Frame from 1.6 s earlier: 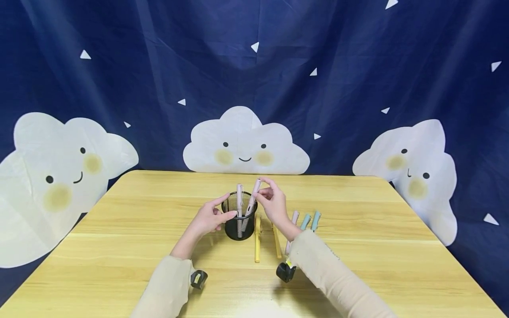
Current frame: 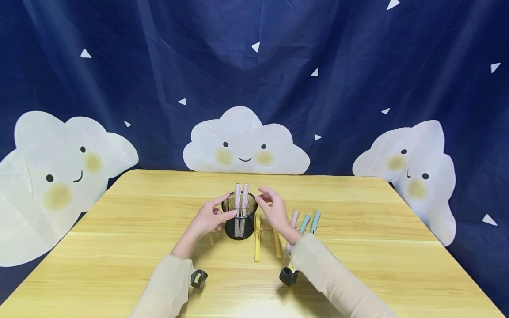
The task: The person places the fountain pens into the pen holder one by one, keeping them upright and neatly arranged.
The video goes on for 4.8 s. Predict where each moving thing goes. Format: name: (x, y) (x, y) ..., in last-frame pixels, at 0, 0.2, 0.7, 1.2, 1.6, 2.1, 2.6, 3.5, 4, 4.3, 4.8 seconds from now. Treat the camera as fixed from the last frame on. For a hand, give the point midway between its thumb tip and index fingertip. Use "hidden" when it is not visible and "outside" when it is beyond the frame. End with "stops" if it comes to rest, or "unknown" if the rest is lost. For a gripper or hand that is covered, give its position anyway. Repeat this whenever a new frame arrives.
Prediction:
right hand: (256, 194) (257, 196) (262, 200) (268, 203) (275, 205) (284, 207) (292, 209) (305, 212) (309, 213) (311, 214) (314, 217)

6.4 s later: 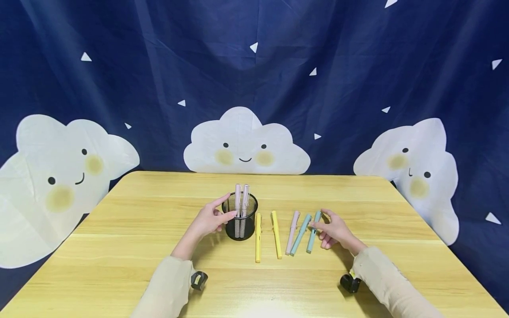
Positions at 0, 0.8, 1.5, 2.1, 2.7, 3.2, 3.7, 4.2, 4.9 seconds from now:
teal fountain pen: (314, 231) (316, 233) (317, 234) (318, 234) (319, 229) (317, 228) (314, 223) (311, 217) (302, 212)
right hand: (316, 217) (316, 219) (315, 220) (315, 218) (318, 213) (316, 212) (312, 208) (307, 204) (301, 201)

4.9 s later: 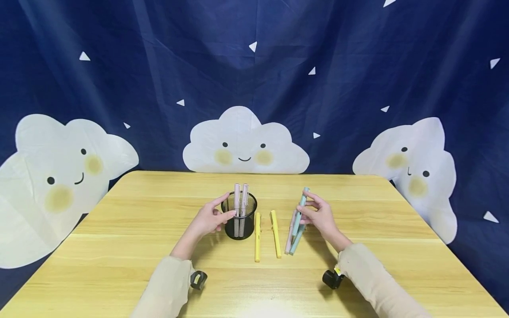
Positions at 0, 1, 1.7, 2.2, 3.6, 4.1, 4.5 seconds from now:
teal fountain pen: (301, 211) (288, 206) (278, 201) (273, 200) (264, 195) (261, 195) (258, 196)
right hand: (300, 200) (289, 195) (282, 192) (277, 191) (272, 186) (268, 184) (261, 187)

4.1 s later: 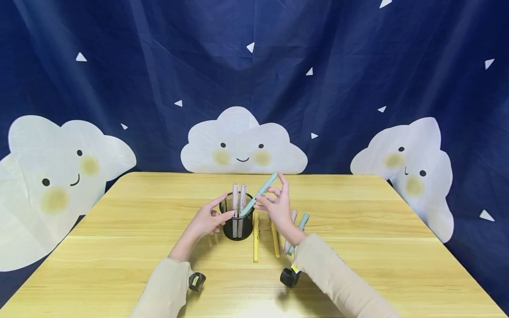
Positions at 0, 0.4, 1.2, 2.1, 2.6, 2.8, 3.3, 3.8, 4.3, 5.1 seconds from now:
teal fountain pen: (259, 195) (256, 196) (253, 199) (249, 206) (246, 209) stops
right hand: (266, 184) (259, 187) (256, 189) (253, 191) (252, 193) (251, 195) (251, 195) (255, 199) (260, 203) (272, 207)

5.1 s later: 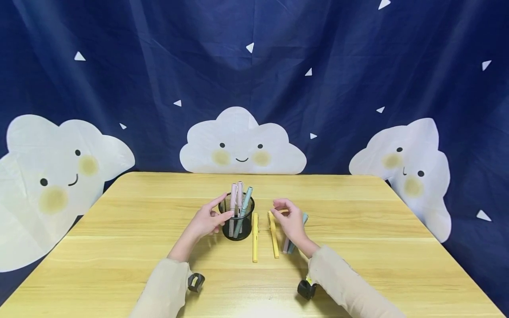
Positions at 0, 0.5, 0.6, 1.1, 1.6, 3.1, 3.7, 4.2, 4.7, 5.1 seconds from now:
teal fountain pen: (293, 246) (293, 246) (293, 246) (293, 246) (293, 246) (299, 234) (300, 234) (301, 234) (303, 236) (304, 237)
right hand: (271, 207) (278, 210) (280, 210) (288, 211) (293, 214) (302, 218) (302, 219) stops

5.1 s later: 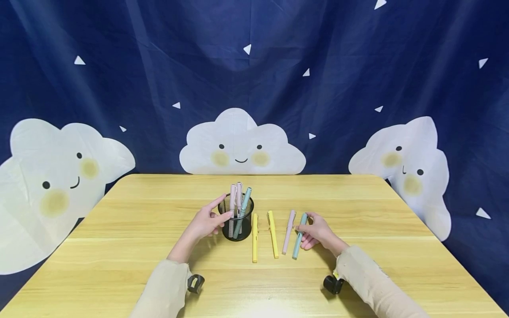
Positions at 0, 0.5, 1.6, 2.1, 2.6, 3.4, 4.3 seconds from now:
teal fountain pen: (300, 236) (300, 234) (300, 228) (299, 222) (296, 220) (287, 215) (277, 211)
right hand: (300, 222) (302, 221) (301, 212) (301, 207) (295, 203) (288, 198) (280, 194)

